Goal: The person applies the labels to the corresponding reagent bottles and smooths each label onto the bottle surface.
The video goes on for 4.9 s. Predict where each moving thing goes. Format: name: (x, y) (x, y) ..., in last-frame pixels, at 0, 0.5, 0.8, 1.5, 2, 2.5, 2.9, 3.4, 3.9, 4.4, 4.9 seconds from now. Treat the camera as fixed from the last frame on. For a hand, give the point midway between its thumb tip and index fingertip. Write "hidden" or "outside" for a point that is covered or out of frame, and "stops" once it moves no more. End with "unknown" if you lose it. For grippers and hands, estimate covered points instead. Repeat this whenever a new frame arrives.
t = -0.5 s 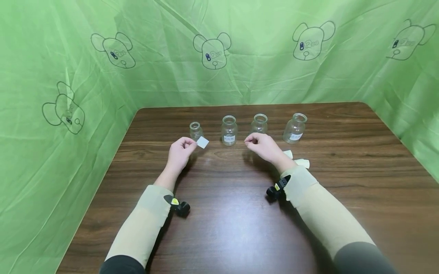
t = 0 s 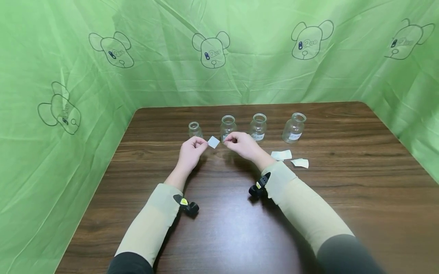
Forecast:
small white printed label: (213, 142) (215, 144) (215, 143) (208, 142) (203, 142) (199, 143) (197, 142) stops
left hand: (205, 144) (210, 148) (212, 148) (202, 146) (194, 141) (191, 143) (190, 142) (188, 139) (188, 139) stops
right hand: (224, 143) (215, 143) (215, 142) (212, 141) (208, 141) (202, 143) (201, 141) stops

